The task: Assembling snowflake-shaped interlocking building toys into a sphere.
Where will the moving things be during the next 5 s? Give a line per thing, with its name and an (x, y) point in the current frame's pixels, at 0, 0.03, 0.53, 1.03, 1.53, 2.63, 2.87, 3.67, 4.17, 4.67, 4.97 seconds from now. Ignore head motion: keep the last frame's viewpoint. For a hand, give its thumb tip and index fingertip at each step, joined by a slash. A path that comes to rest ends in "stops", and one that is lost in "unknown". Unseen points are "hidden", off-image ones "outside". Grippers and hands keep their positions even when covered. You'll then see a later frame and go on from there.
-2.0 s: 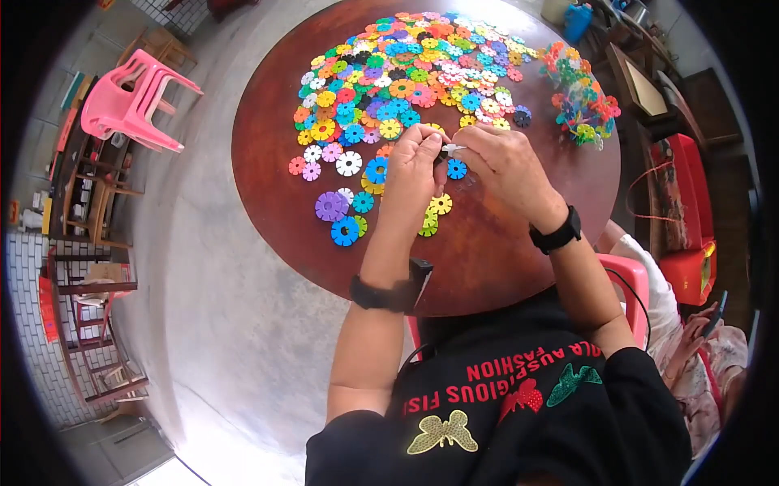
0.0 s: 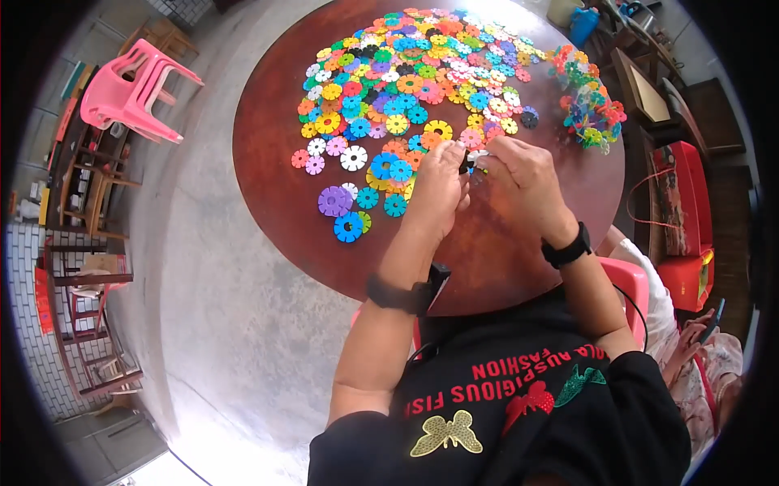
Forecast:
black snowflake disc: (464, 163) (464, 162) (420, 129) (425, 129) (428, 135) (471, 163) (474, 166) (444, 136) (438, 135) (462, 146) (469, 153)
white snowflake disc: (476, 157) (477, 155) (426, 111) (428, 110) (432, 113) (480, 141) (483, 144) (442, 112) (430, 112) (453, 121) (462, 126)
blue snowflake disc: (462, 168) (462, 168) (462, 168) (462, 168) (466, 164) (489, 153) (494, 158) (456, 123) (447, 117) (469, 127) (479, 134)
salmon snowflake disc: hidden hidden hidden hidden hidden (479, 167) (479, 167) (479, 167) (491, 141) (487, 140) (488, 149)
left hand: (462, 139)/(464, 157) (461, 138)/(464, 157) (412, 128)/(417, 125) (416, 129)/(420, 125) (418, 128)/(416, 127) (464, 147)/(463, 156) (472, 152)/(471, 162) (438, 130)/(438, 131) (442, 133)/(441, 133) (457, 138)/(458, 143) (463, 146)/(465, 151)
right hand: (483, 159)/(487, 145) (480, 159)/(485, 145) (470, 162)/(467, 151) (470, 171)/(462, 152) (476, 164)/(478, 151) (500, 155)/(501, 143) (503, 161)/(505, 150) (488, 153)/(486, 143) (497, 149)/(498, 146) (493, 143)/(497, 137) (495, 150)/(496, 145)

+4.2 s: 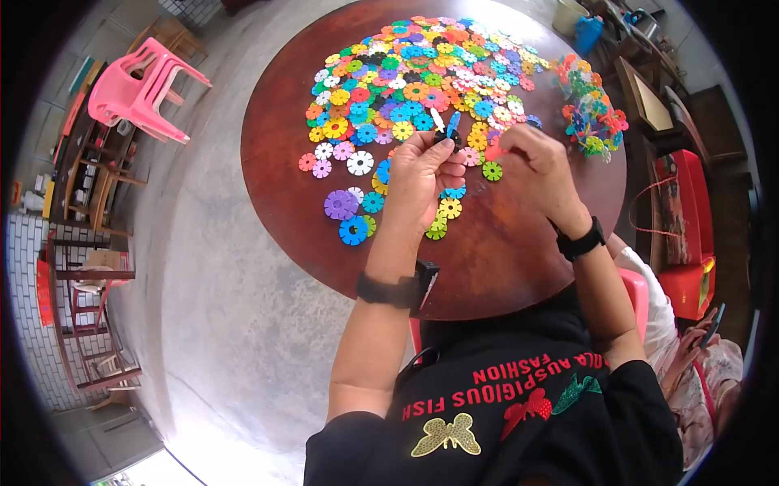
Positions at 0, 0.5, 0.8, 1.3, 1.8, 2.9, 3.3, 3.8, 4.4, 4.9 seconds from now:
black snowflake disc: (444, 142) (467, 154) (474, 161) (474, 165) (481, 168) (455, 158) (441, 151) (446, 152) (483, 166) (487, 176)
white snowflake disc: (437, 120) (459, 129) (468, 134) (470, 143) (477, 144) (434, 140) (413, 137) (430, 145) (451, 158) (457, 162)
blue snowflake disc: (453, 125) (473, 136) (483, 142) (485, 151) (490, 154) (453, 137) (444, 136) (432, 136) (467, 149) (473, 157)
salmon snowflake disc: (495, 149) (491, 148) (492, 156) (494, 164) hidden (470, 154) (449, 134) (449, 131) (482, 148) (490, 154)
lime green snowflake disc: (492, 171) (492, 171) (492, 171) (492, 171) (492, 171) (492, 171) (492, 171) (495, 166) (509, 153) (512, 160)
left hand: (448, 140)/(447, 140) (462, 146)/(463, 151) (468, 153)/(470, 159) (477, 162)/(479, 166) (478, 162)/(482, 170) (449, 140)/(448, 136) (428, 135)/(421, 127) (431, 142)/(434, 123) (478, 159)/(471, 148) (482, 170)/(477, 151)
right hand: (501, 157)/(502, 154) (497, 151)/(501, 146) (499, 158)/(500, 153) (502, 165)/(506, 159) (502, 174)/(510, 167) (524, 149)/(520, 139) (500, 167)/(493, 153) (499, 177)/(499, 164) (516, 157)/(516, 147) (517, 169)/(518, 157)

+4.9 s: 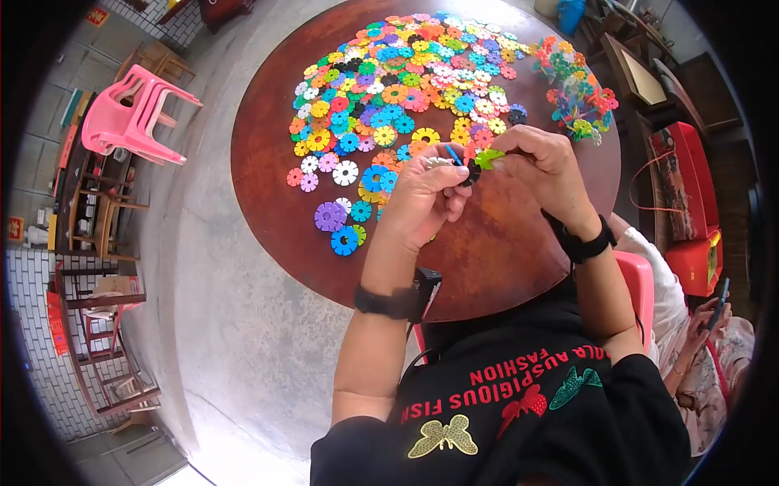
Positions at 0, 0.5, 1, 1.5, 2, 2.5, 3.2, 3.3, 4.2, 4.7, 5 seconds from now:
black snowflake disc: (470, 174) (476, 187) (465, 178) (425, 145) (433, 157) (447, 161) (452, 165) (452, 167) (451, 173) (420, 154) (428, 167)
white snowflake disc: (438, 163) (447, 172) (429, 166) (410, 160) (418, 175) (433, 179) (436, 184) (436, 186) (424, 177) (417, 173) (418, 179)
blue snowflake disc: (454, 156) (462, 167) (445, 158) (431, 157) (418, 157) hidden hidden hidden hidden (408, 162) (416, 163)
salmon snowflake disc: (470, 152) (479, 164) (463, 152) (409, 125) hidden hidden hidden hidden hidden hidden hidden
lime green snowflake disc: (488, 158) (490, 173) (474, 161) (423, 126) (430, 137) (444, 141) (451, 146) (452, 148) hidden hidden (423, 145)
yellow snowflake disc: (493, 152) (493, 152) (493, 152) (493, 152) (482, 151) (471, 157) (475, 157) (476, 158) (469, 164) (434, 138) (446, 152)
left hand: (464, 169)/(458, 149) (475, 181)/(470, 158) (459, 161)/(458, 146) (405, 132)/(409, 123) (412, 136)/(419, 131) (434, 139)/(434, 135) (435, 141)/(446, 148) (435, 141)/(445, 150) (442, 142)/(442, 152) (401, 137)/(401, 136) (409, 134)/(413, 139)
right hand: (500, 163)/(499, 151) (499, 177)/(499, 165) (490, 152)/(481, 142) (496, 149)/(495, 137) (493, 156)/(496, 147) (481, 163)/(487, 155) (486, 166)/(495, 158) (486, 166)/(495, 159) (483, 170)/(479, 152) (484, 136)/(483, 122) (491, 144)/(491, 135)

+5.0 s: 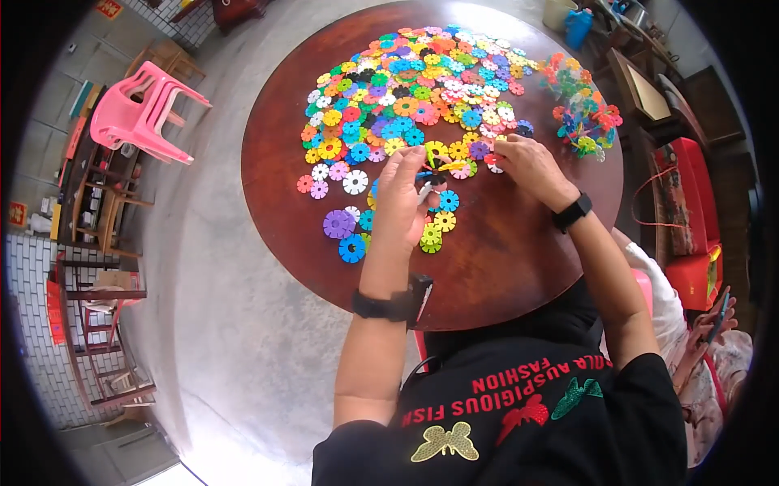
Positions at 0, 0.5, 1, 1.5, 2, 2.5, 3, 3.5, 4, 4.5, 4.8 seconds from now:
black snowflake disc: (435, 180) (455, 196) (447, 176) (456, 181) (466, 179) (475, 182) (470, 176) (464, 169) (458, 161) (468, 171) (466, 175)
white snowflake disc: (425, 192) (438, 204) (433, 193) (447, 202) (456, 210) (453, 205) (449, 199) (445, 194) (480, 167) (485, 166) (482, 173)
blue snowflake disc: (424, 176) hidden hidden hidden (456, 185) (466, 196) (463, 189) (435, 168) (458, 182) (466, 184) (466, 187)
salmon snowflake disc: hidden hidden (424, 160) hidden hidden hidden hidden hidden hidden (452, 190) (454, 192)
lime green snowflake disc: (431, 159) (465, 175) (437, 156) (442, 160) (447, 163) (452, 166) (445, 162) (441, 163) (437, 163) hidden hidden
yellow snowflake disc: (453, 166) (471, 205) (458, 162) (470, 163) (471, 159) (479, 160) (471, 154) (462, 149) (454, 143) hidden hidden
coral red snowflake disc: (492, 158) (478, 182) (484, 180) (477, 182) (482, 176) (489, 177) (482, 168) (451, 149) (473, 160) stops
left hand: (417, 147)/(421, 153) (448, 157)/(457, 164) (436, 154)/(432, 154) (447, 159)/(451, 156) (452, 161)/(454, 167) (468, 167)/(465, 174) (459, 159)/(462, 170) (412, 150)/(449, 143) (451, 162)/(442, 153) (447, 160)/(454, 166) (452, 165)/(458, 167)
right hand: (496, 159)/(496, 150) (492, 184)/(494, 178) (494, 184)/(504, 181) (485, 188)/(495, 182) (490, 184)/(500, 180) (493, 180)/(507, 180) (486, 176)/(494, 170) (453, 208)/(454, 192) (488, 172)/(494, 169) (494, 172)/(502, 167) (487, 178)/(500, 176)

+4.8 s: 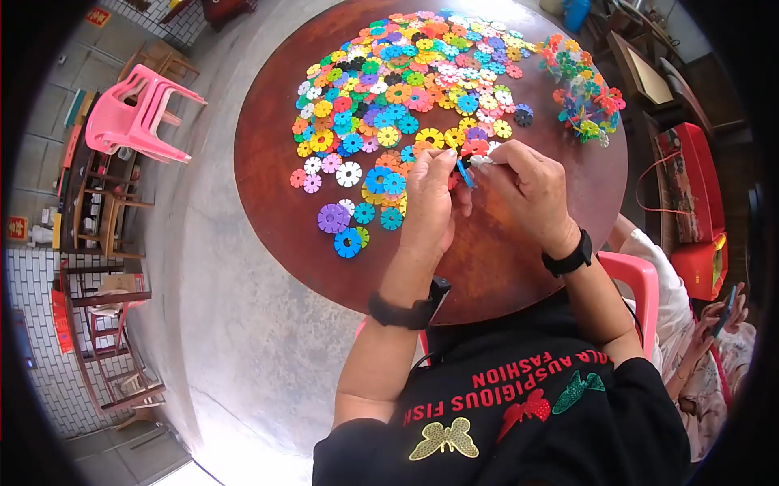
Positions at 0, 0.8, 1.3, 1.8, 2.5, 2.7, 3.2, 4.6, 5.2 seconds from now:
black snowflake disc: (465, 163) (466, 168) (470, 164) (460, 165) (445, 166) (444, 166) (440, 167) (425, 159) (438, 152)
white snowflake disc: (481, 160) (480, 168) (481, 162) (442, 160) hidden hidden hidden hidden (417, 158)
blue snowflake disc: (465, 175) (469, 180) (473, 174) hidden hidden hidden hidden hidden (422, 143)
salmon snowflake disc: (453, 181) (456, 186) (458, 181) (415, 153) (428, 150) (422, 151) hidden hidden (434, 134)
lime green snowflake disc: hidden hidden hidden (418, 140) (441, 144) (441, 145) (442, 152) (436, 145) (447, 138)
yellow snowflake disc: hidden hidden hidden (438, 129) (463, 159) (458, 161) (459, 171) (442, 169) (456, 164)
coral red snowflake disc: (475, 148) (480, 156) (483, 152) (452, 152) (452, 182) (443, 184) (435, 187) (418, 172) (430, 169)
white snowflake disc: (495, 149) (495, 149) (495, 149) (495, 149) (505, 159) (517, 156) (526, 165) stops
yellow snowflake disc: (503, 129) (503, 129) (503, 129) (503, 129) (503, 129) (503, 129) (503, 129) (541, 141) (535, 148)
left hand: (450, 152)/(456, 154) (457, 157)/(456, 164) (459, 149)/(460, 156) (440, 154)/(413, 132) (440, 154)/(444, 143) (437, 154)/(433, 144) (443, 165)/(438, 131) (411, 139)/(413, 136) (391, 131)/(429, 129)
right hand: (487, 165)/(500, 163) (484, 175)/(497, 172) (487, 170)/(500, 168) (528, 136)/(529, 130) (507, 156)/(510, 144) (521, 154)/(523, 145) (513, 146)/(517, 133) (546, 138)/(555, 137) (531, 122)/(533, 112)

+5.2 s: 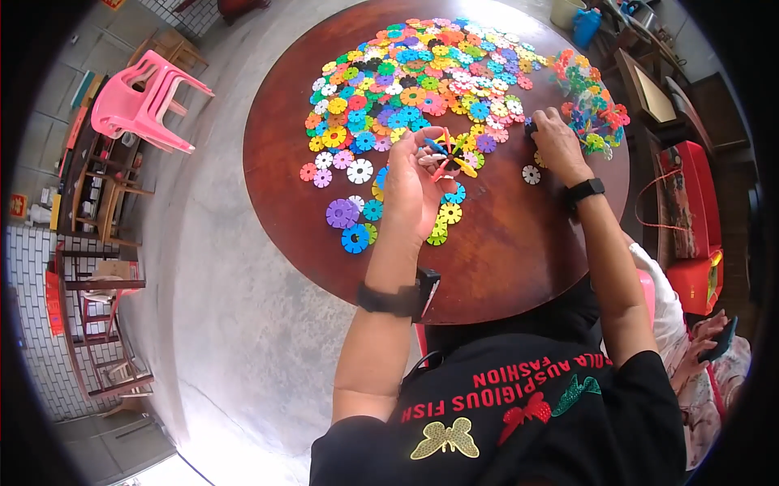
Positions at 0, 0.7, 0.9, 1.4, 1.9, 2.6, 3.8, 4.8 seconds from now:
black snowflake disc: (449, 156) (416, 153) (417, 159) (431, 152) (445, 167) (466, 163) (470, 160) (451, 157)
white snowflake disc: (428, 159) (421, 157) (419, 156) (414, 155) (429, 156) (450, 159) (449, 167) (449, 176)
blue snowflake disc: (435, 146) (426, 144) (424, 144) (417, 142) (433, 145) (455, 149) (450, 152) (438, 167)
salmon snowflake disc: (447, 137) (436, 136) (433, 136) (426, 135) hidden hidden (462, 142) hidden
lime green snowflake disc: (459, 142) (422, 135) (428, 136) (442, 140) (459, 154) (480, 152) (475, 140) (438, 142)
yellow snowflake disc: (466, 168) (429, 160) (433, 163) (444, 163) (456, 180) (478, 177) (488, 167) (465, 143)
coral red snowflake disc: (441, 171) (409, 171) (410, 171) (421, 167) (434, 170) (453, 175) (461, 181) (463, 169)
black snowflake disc: (532, 128) (515, 173) stops
purple snowflake disc: (486, 143) (486, 143) (486, 143) (489, 146) (466, 164) (483, 161) (488, 152) (452, 136)
left hand: (406, 132)/(441, 133) (406, 139)/(407, 131) (406, 140)/(413, 137) (387, 128)/(424, 132) (436, 139)/(440, 143) (435, 134)/(461, 139) (423, 134)/(466, 126) (424, 140)/(443, 142)
right hand: (537, 132)/(540, 124) (517, 169)/(520, 160) (501, 150)/(497, 134) (499, 149)/(499, 137) (478, 170)/(480, 161) (490, 168)/(495, 163) (507, 172)/(509, 162) (534, 175)/(539, 166)

